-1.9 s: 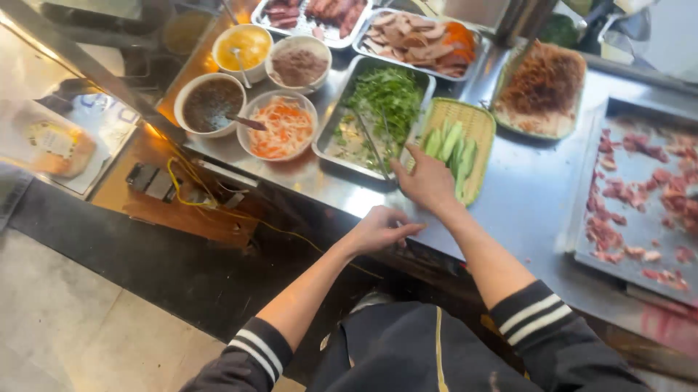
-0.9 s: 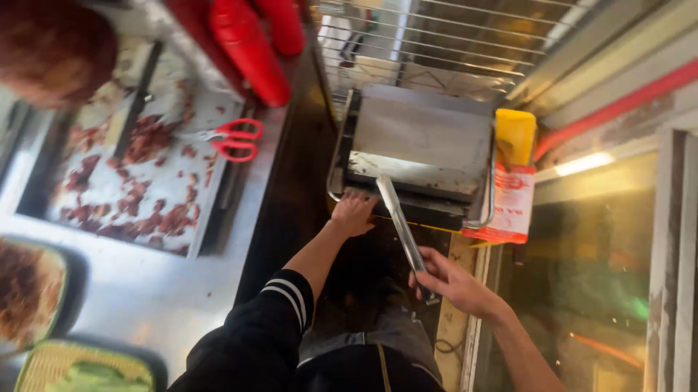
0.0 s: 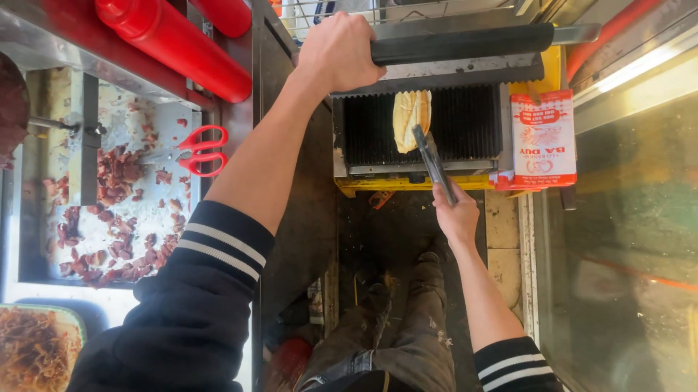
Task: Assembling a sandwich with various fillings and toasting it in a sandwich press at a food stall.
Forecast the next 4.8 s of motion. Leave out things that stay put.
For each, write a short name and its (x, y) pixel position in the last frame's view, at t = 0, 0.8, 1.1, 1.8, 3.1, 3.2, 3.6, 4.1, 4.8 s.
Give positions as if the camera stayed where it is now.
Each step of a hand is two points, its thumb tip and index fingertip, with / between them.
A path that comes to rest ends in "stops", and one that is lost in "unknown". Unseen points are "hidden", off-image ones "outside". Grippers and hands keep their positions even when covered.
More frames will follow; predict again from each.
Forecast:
metal tongs: (434, 166) (443, 180) (452, 228) (320, 168) (169, 319) (161, 328) (175, 329) stops
steel sandwich press lid with black handle: (442, 49) (435, 91) (412, 98) outside outside outside outside outside (436, 82)
small orange-handled basting brush: (528, 86) (528, 86) (528, 86) (528, 86) (528, 86) (528, 86) (528, 86) (528, 86) (541, 69)
left hand: (382, 65)/(358, 64) (374, 155)/(369, 154) (373, 192)/(370, 195) (360, 222)/(356, 207) outside outside (133, 332)/(171, 279) (350, 247)/(311, 196) (394, 203)/(387, 191)
right hand: (438, 185)/(446, 176) (441, 197)/(452, 189) (463, 250)/(469, 236) (358, 177)/(348, 158) (205, 322)/(187, 295) (202, 330)/(189, 299) (152, 316)/(111, 287) (511, 139)/(515, 138) (527, 102)/(535, 94)

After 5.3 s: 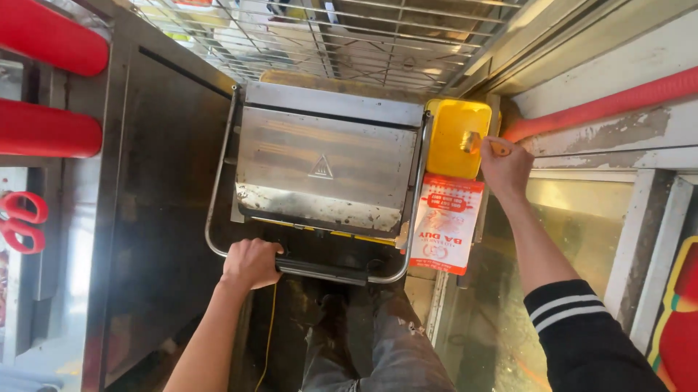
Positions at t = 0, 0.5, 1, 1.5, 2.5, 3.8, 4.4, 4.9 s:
steel sandwich press lid with black handle: (325, 169) (328, 166) (326, 168) (323, 171) (162, 244) outside (66, 193) (117, 185)
small orange-handled basting brush: (483, 144) (469, 122) (470, 136) (458, 153) (478, 279) (287, 213) (288, 205) (325, 197)
left hand: (274, 271)/(282, 254) (272, 273)/(281, 254) (274, 274)/(282, 256) (275, 273)/(280, 257) (241, 254)/(232, 238) (231, 102)/(190, 92) (228, 101)/(189, 92) (243, 103)/(186, 94)
right hand: (481, 139)/(482, 135) (472, 120)/(469, 112) (469, 139)/(465, 130) (458, 146)/(454, 142) (481, 264)/(484, 267) (297, 213)/(284, 196) (300, 228)/(293, 211) (326, 209)/(323, 198)

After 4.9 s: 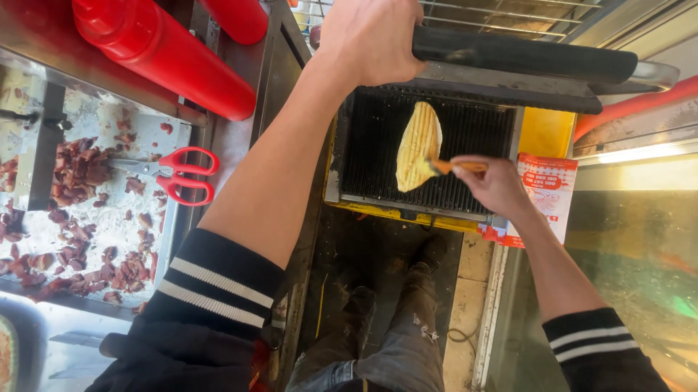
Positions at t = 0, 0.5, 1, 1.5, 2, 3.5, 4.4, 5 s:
metal tongs: (82, 348) (82, 348) (82, 348) (82, 348) (82, 348) (82, 348) (66, 353) (52, 255)
steel sandwich press lid with black handle: (502, 63) (500, 68) (498, 72) (488, 90) (461, 106) (433, 143) stops
small orange-handled basting brush: (456, 167) (453, 129) (425, 154) (431, 192) (492, 200) hidden hidden hidden
left hand: (421, 62)/(387, 48) (417, 61)/(388, 50) (420, 71)/(390, 61) (410, 90)/(387, 84) (398, 152)/(382, 145) outside outside outside
right hand: (456, 179)/(448, 170) (451, 141)/(450, 126) (426, 176)/(420, 162) (429, 203)/(427, 186) (497, 215)/(495, 202) (208, 283)/(211, 283) (124, 331)/(126, 313) (122, 249)/(112, 241)

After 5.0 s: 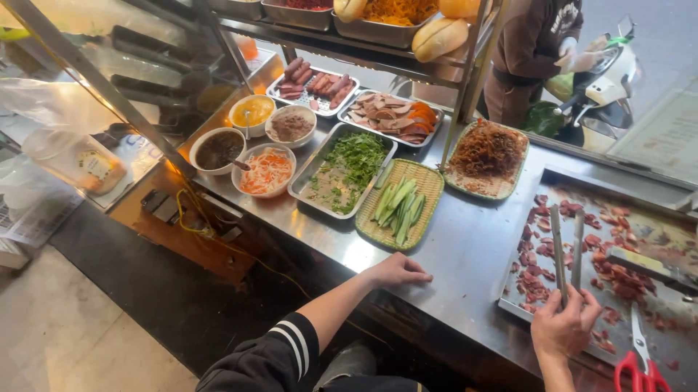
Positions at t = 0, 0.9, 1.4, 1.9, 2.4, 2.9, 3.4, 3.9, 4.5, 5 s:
metal tongs: (567, 256) (564, 283) outside outside outside outside outside (556, 386) (473, 242) hidden
left hand: (431, 279)/(431, 277) (473, 274)/(473, 272) outside outside outside outside outside outside (479, 271)/(447, 256) outside
right hand: (556, 293)/(563, 287) (562, 320)/(582, 305) outside outside outside outside outside outside (513, 380)/(516, 383) outside

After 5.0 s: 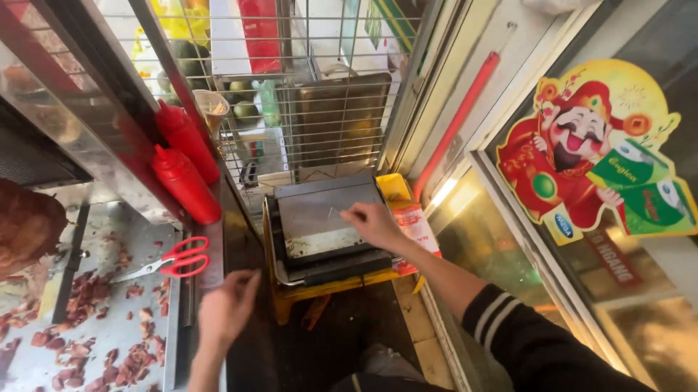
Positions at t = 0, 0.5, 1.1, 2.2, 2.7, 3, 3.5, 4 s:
wide wooden-handled cleaning brush: hidden hidden hidden outside outside outside outside (348, 325)
left hand: (248, 283)/(238, 281) (336, 295)/(327, 268) (321, 284)/(305, 284) outside outside unknown
right hand: (344, 218)/(347, 226) (419, 233)/(423, 233) (349, 222)/(345, 218) outside outside outside outside (383, 323)/(370, 307)

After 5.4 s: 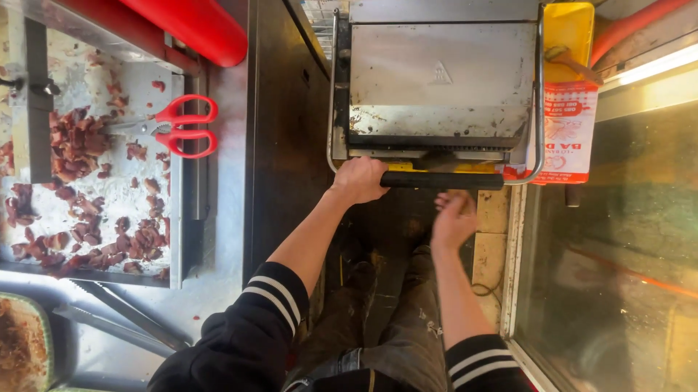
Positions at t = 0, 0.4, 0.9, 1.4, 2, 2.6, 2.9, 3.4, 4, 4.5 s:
steel sandwich press lid with black handle: (438, 85) (445, 79) (434, 77) (377, 95) (338, 93) (362, 91) (395, 73) (449, 72) stops
wide wooden-handled cleaning brush: (445, 176) (426, 187) (378, 168) (414, 220) (284, 81) (301, 150) (410, 100) (600, 45) (572, 152) (619, 14)
left hand: (386, 189)/(381, 177) (381, 192)/(380, 170) (383, 195)/(379, 165) (382, 182)/(393, 164) (391, 192)/(395, 157) (398, 191)/(395, 163) (391, 189)/(396, 159) (409, 182)/(391, 182) (406, 183)/(397, 177) (407, 186)/(398, 179)
right hand: (465, 195)/(451, 194) (437, 201)/(434, 194) (392, 189)/(389, 185) (407, 211)/(406, 210) (297, 80)/(299, 95) (310, 143)/(317, 148) (435, 102)/(429, 96) (631, 42)/(611, 54) (584, 132)/(575, 147) (635, 14)/(621, 20)

